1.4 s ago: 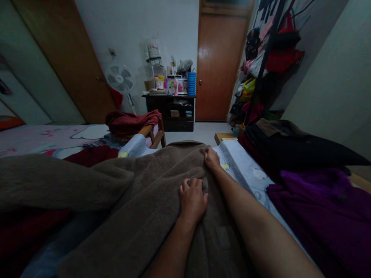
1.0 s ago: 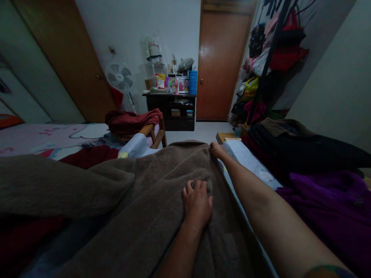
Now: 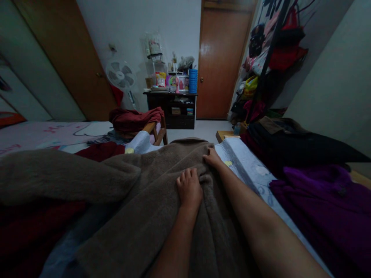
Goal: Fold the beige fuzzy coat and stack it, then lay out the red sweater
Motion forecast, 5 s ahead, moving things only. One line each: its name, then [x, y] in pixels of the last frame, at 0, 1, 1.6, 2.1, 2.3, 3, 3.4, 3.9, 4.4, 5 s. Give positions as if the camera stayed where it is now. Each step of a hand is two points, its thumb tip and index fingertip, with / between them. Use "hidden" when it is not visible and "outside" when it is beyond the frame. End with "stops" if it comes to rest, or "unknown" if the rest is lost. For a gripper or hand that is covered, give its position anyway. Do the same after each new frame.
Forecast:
beige fuzzy coat: [162, 201] [163, 203] [168, 210] [170, 211] [168, 211] [167, 212] [168, 212] [170, 216] [171, 215] [169, 210]
left hand: [194, 180]/[197, 172] [187, 179]/[188, 174] [177, 184]/[170, 177] [168, 176]/[168, 174] [166, 176]/[166, 174] [161, 161]/[160, 161] [164, 168]/[168, 168] [173, 194]/[182, 187] [174, 212]/[182, 197] [179, 158]/[178, 164]
right hand: [204, 155]/[206, 150] [207, 181]/[203, 174] [207, 180]/[204, 174] [209, 181]/[203, 175] stops

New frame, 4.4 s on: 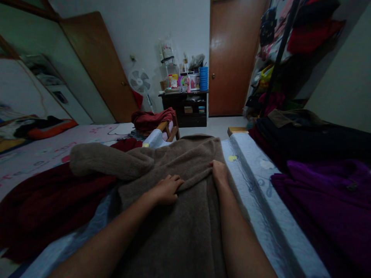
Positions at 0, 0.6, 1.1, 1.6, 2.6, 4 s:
left hand: [179, 194]/[186, 184] [186, 152]/[185, 157] [185, 154]/[185, 153] [204, 159]/[200, 152] [202, 175]/[206, 170] [199, 165]/[202, 165]

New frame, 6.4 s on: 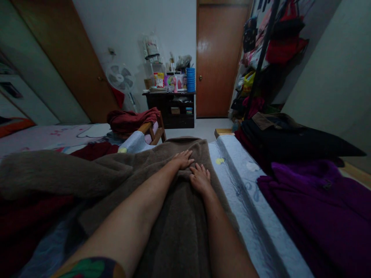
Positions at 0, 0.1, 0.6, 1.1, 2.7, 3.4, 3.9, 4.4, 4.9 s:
beige fuzzy coat: [165, 201] [164, 201] [158, 208] [157, 224] [154, 220] [150, 230] [155, 224] [155, 222] [158, 216]
left hand: [193, 160]/[192, 152] [192, 160]/[192, 153] [146, 207]/[147, 203] [108, 228]/[83, 228] unknown
right hand: [191, 175]/[190, 167] [192, 176]/[191, 166] [189, 174]/[186, 167] [190, 176]/[186, 169] [166, 197]/[166, 182] [152, 208]/[145, 191] [165, 198]/[160, 188] [176, 181]/[173, 182] [181, 180]/[172, 178]

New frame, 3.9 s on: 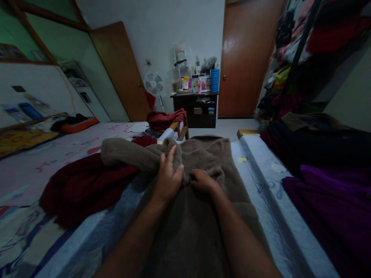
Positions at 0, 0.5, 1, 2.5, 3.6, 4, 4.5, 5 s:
beige fuzzy coat: [187, 198] [185, 198] [186, 196] [190, 184] stops
left hand: [181, 164]/[176, 146] [165, 185]/[168, 168] [194, 189]/[193, 178] [217, 153]/[217, 147] [223, 152]/[225, 146] [226, 154]/[226, 147] [218, 154]/[218, 148] unknown
right hand: [192, 183]/[188, 175] [201, 171]/[198, 172] [205, 171]/[197, 168] [220, 168]/[223, 158] [222, 167]/[229, 157] [223, 167]/[229, 156] [223, 167]/[228, 157] [225, 164]/[225, 157]

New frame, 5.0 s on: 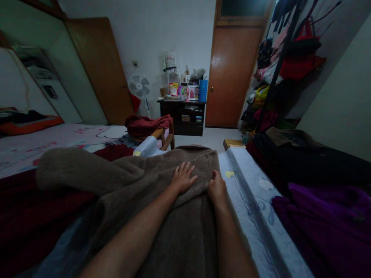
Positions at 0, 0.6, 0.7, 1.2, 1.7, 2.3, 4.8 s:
beige fuzzy coat: [171, 207] [170, 208] [170, 209] [169, 212] [170, 214] [170, 211] [157, 247]
right hand: [213, 180]/[213, 171] [205, 185]/[203, 185] [205, 185]/[203, 185] [205, 184]/[204, 184] [204, 184]/[203, 182] [205, 183]/[202, 182] [201, 232]/[201, 213]

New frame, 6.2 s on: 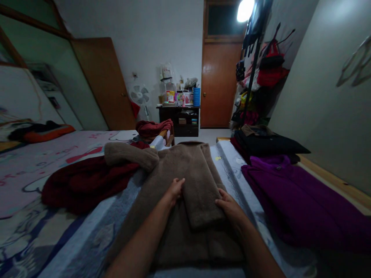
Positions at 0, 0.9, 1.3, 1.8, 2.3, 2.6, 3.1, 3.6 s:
right hand: [215, 202]/[210, 189] [223, 208]/[222, 193] [221, 205]/[220, 194] [205, 219]/[205, 192] [199, 213]/[197, 193] [223, 212]/[219, 202] [226, 217]/[221, 206] [218, 215]/[214, 202]

